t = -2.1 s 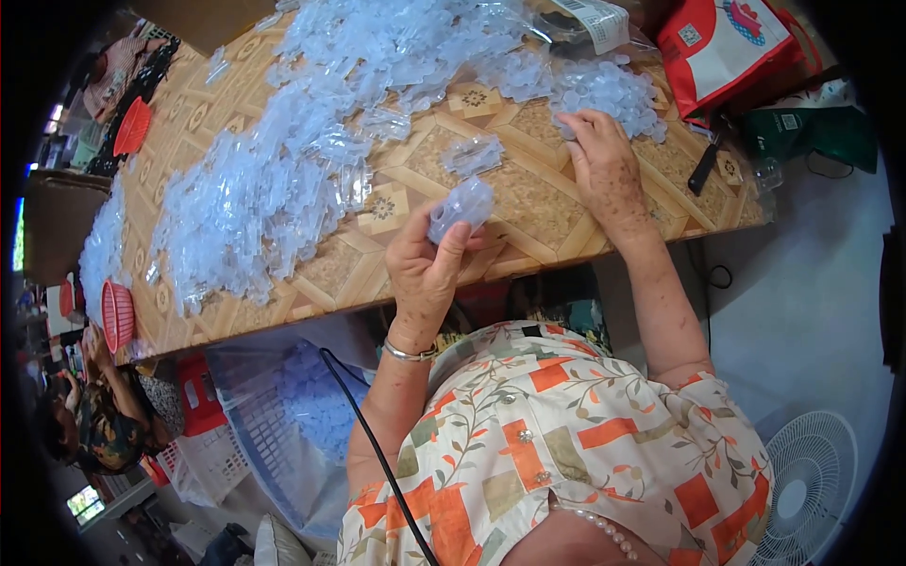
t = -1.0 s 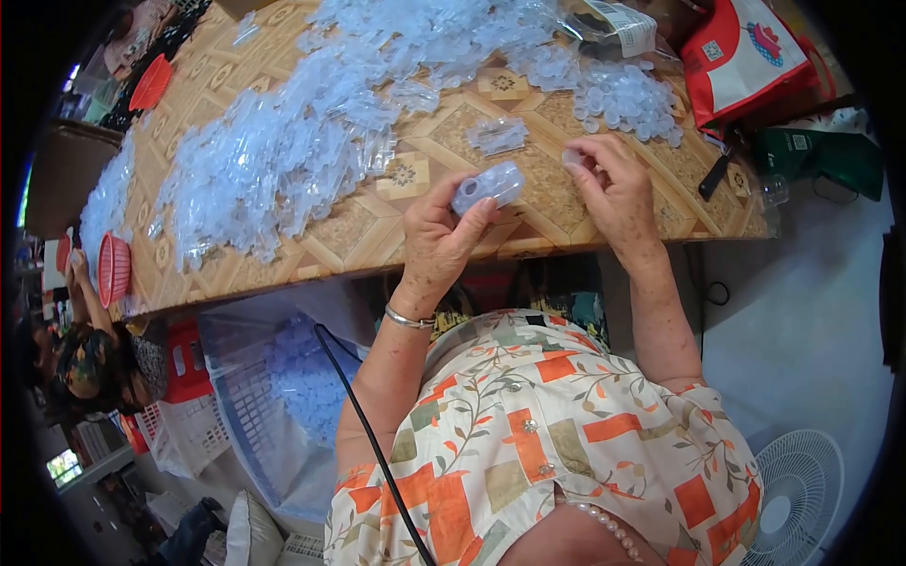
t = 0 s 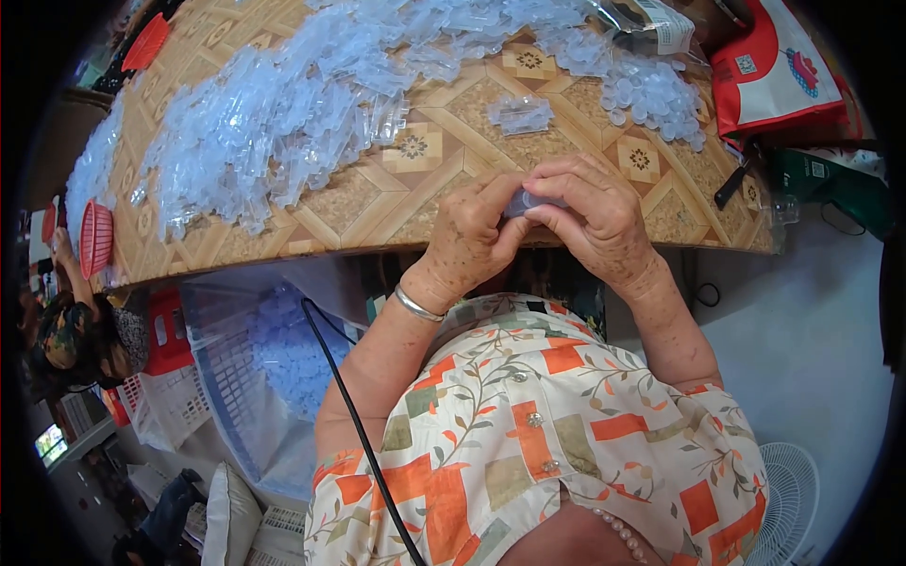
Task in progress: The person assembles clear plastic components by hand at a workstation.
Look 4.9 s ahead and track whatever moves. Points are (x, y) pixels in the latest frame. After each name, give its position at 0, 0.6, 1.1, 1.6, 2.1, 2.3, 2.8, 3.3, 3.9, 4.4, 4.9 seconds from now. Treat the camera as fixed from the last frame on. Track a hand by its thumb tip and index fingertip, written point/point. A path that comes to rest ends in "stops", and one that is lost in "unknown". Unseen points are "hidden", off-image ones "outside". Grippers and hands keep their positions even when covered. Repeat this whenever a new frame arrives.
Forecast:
clear plastic case with round hole: (532, 202) (544, 191) (543, 204) (421, 174) hidden hidden hidden hidden hidden hidden hidden
clear plastic half shell: (520, 115) (520, 115) (520, 115) (520, 115) (520, 115) (526, 124) (507, 171) (484, 151) (462, 154) (452, 152) (464, 151)
clear plastic half shell: hidden hidden hidden hidden hidden hidden hidden hidden hidden (495, 106) (559, 180)
left hand: (526, 214)/(530, 181) (535, 214)/(534, 176) (534, 215)/(540, 174) (362, 203)/(392, 150) (128, 448)/(104, 356) (157, 298)/(192, 219) (511, 196)/(492, 134) (492, 174)/(468, 124) (477, 174)/(441, 133) (471, 168)/(433, 130) (474, 173)/(445, 134)
right hand: (538, 212)/(537, 187) (561, 199)/(569, 147) (547, 214)/(547, 167) (570, 200)/(573, 133) (545, 152)/(551, 115) (545, 149)/(550, 127) (539, 180)/(540, 170) (528, 145)/(520, 128) (426, 99)/(412, 80) (526, 132)/(523, 114) (583, 162)/(571, 149)

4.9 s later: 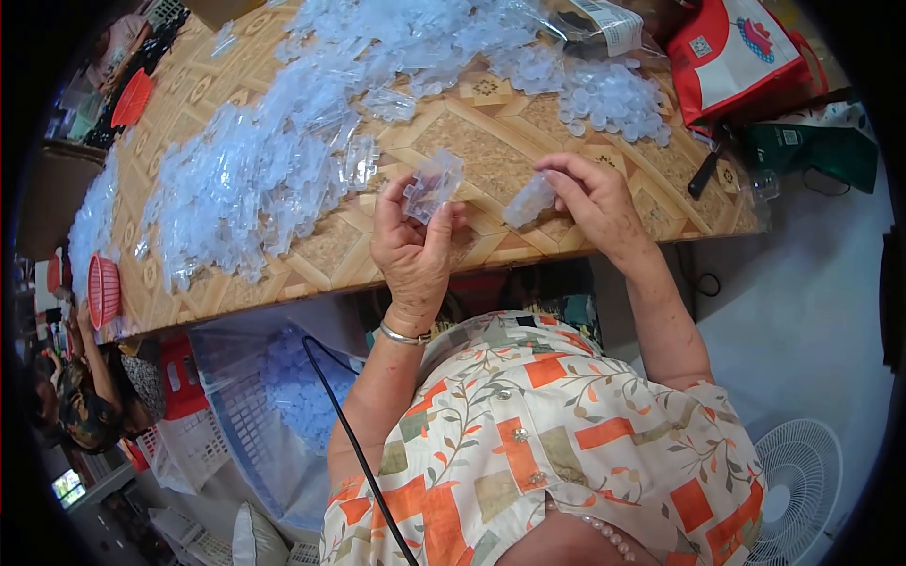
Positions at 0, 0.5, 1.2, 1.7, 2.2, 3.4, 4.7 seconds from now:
clear plastic half shell: (433, 185) (439, 184) (437, 184) (437, 182) (433, 183) (360, 205) (374, 206)
clear plastic half shell: (529, 200) (520, 190) (512, 185) (510, 176) (523, 154) (415, 189) (415, 189)
clear plastic half shell: (389, 103) (389, 103) (389, 103) (389, 103) (389, 103) (389, 103) (524, 172)
left hand: (446, 204)/(415, 172) (449, 205)/(422, 173) (447, 203)/(422, 172) (452, 200)/(424, 169) (445, 203)/(417, 170) (380, 217)/(352, 196) (363, 211)/(333, 191)
right hand: (550, 178)/(538, 167) (507, 219)/(532, 152) (517, 206)/(511, 164) (497, 206)/(503, 162) (572, 136)/(513, 143) (415, 161)/(403, 133) (509, 202)/(540, 135)

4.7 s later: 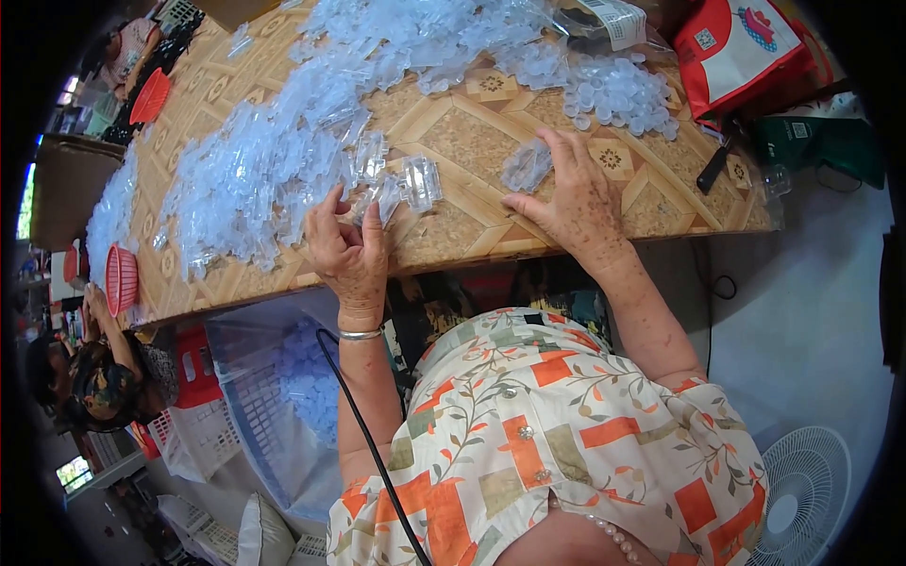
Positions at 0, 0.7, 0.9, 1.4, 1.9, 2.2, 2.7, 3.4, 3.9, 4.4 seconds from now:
clear plastic half shell: (527, 166) (510, 173) (511, 170) (486, 188) (488, 184) (498, 150) (452, 145) hidden hidden hidden
left hand: (371, 206)/(342, 187) (370, 210)/(341, 189) (369, 209)/(343, 188) (370, 209)/(345, 188) (384, 220)/(357, 185) (385, 219)/(357, 188) (393, 218)/(352, 187) (392, 214)/(356, 186) (383, 210)/(353, 186) (379, 213)/(350, 187)
right hand: (513, 196)/(542, 130) (522, 156)/(511, 178) (522, 150)/(515, 175) (491, 199)/(512, 127) (489, 211)/(498, 148) (522, 131)/(493, 152) (445, 151)/(435, 137) (454, 80)/(450, 58) (545, 164)/(516, 144) (498, 192)/(525, 133)

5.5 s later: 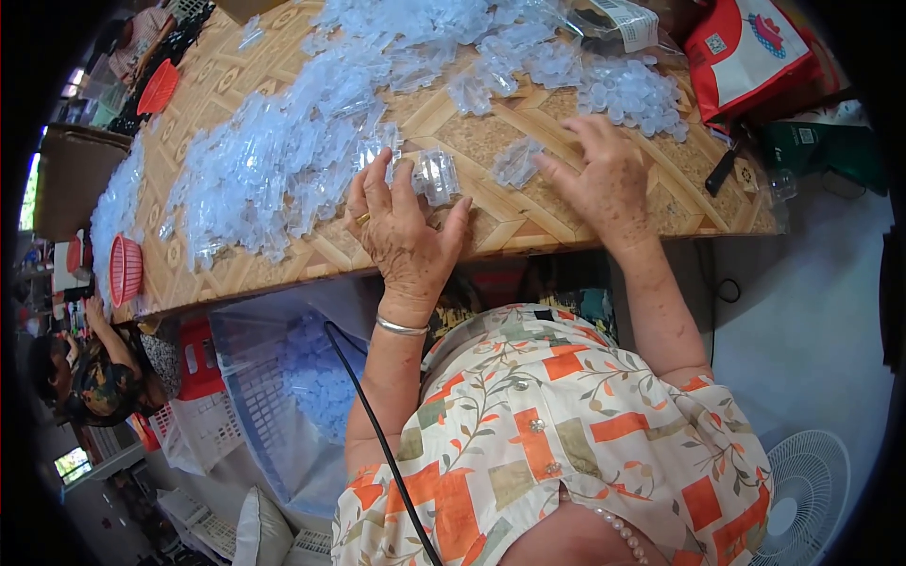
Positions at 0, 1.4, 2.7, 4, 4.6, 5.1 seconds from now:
clear plastic half shell: (437, 177) (487, 180) (513, 186) (456, 192) (329, 159) hidden
clear plastic half shell with ring: (517, 161) (538, 151) (558, 139) (505, 185) (375, 141) (381, 151)
left hand: (459, 202)/(414, 164) (473, 212)/(476, 136) (529, 214)/(492, 142) (461, 223)/(438, 162) (333, 175)/(302, 150) (373, 178)/(340, 144)
right hand: (547, 156)/(571, 128) (537, 182)/(552, 125) (544, 169)/(578, 115) (514, 217)/(512, 148) (369, 171)/(377, 108) (508, 165)/(503, 128)

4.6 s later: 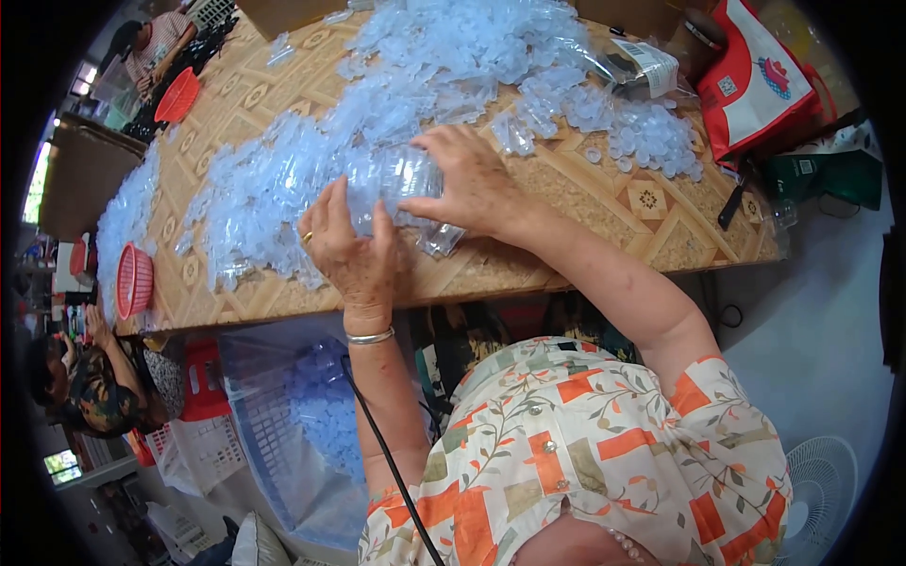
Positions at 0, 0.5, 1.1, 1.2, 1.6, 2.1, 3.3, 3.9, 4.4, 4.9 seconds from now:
clear plastic half shell: (440, 238) (440, 238) (440, 238) (440, 238) (440, 238) (440, 238) (497, 249) (499, 244) (506, 232) (544, 246)
clear plastic half shell with round hole: (512, 134) (512, 134) (534, 192) (539, 208) (548, 217) (559, 217) (586, 207) (573, 232) (557, 242) (559, 246)
left hand: (371, 207)/(341, 179) (418, 214)/(390, 177) (528, 250)/(517, 199) (525, 251)/(516, 197) (518, 240)/(518, 181) (518, 247)/(516, 202) (491, 240)/(476, 221) (509, 241)/(484, 217) (462, 224)/(482, 199) (521, 244)/(526, 208)
right hand: (408, 206)/(416, 142) (541, 205)/(538, 169) (548, 220)/(545, 190) (553, 231)/(547, 208) (568, 237)/(566, 201) (551, 244)/(565, 181) (559, 235)/(588, 179) (574, 244)/(565, 217) (549, 264)/(567, 206) (548, 274)/(558, 199)

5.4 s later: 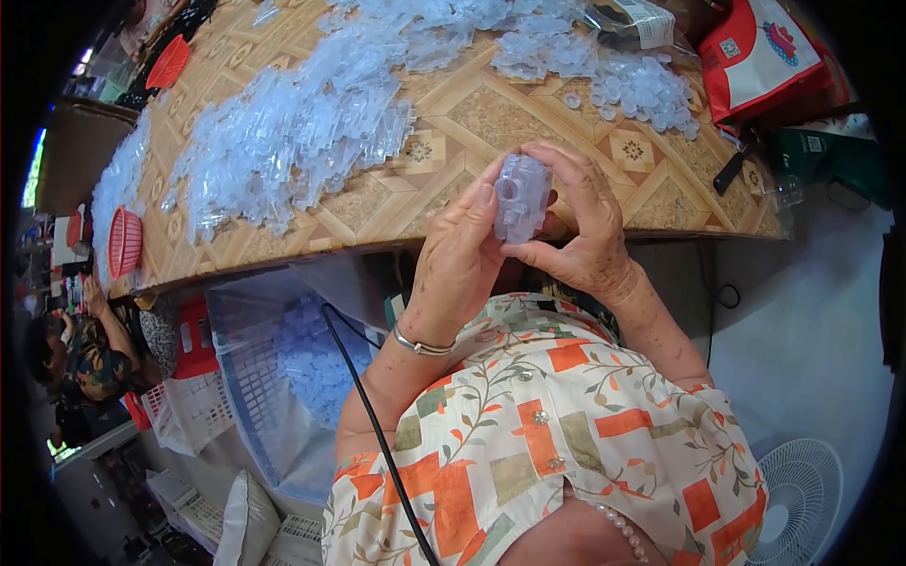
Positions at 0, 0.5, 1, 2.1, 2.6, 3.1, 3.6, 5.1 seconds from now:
clear plastic half shell: (514, 200) (521, 200) (536, 209) (514, 203) (518, 202) (522, 209) (528, 201) (541, 213)
clear plastic half shell with round hole: (524, 198) (528, 201) (543, 205) (519, 203) (523, 202) (527, 209) (531, 202) (547, 209)
left hand: (483, 181)/(513, 153) (505, 197)/(526, 162) (536, 210)/(546, 162) (498, 201)/(519, 160) (510, 209)/(521, 162) (505, 202)/(521, 163) (511, 209)/(515, 148) (546, 240)/(538, 192)
right hand: (508, 245)/(530, 148) (506, 247)/(529, 155) (524, 246)/(544, 158) (501, 243)/(526, 151) (498, 248)/(525, 155) (506, 244)/(528, 160) (500, 245)/(533, 153) (557, 221)/(561, 186)

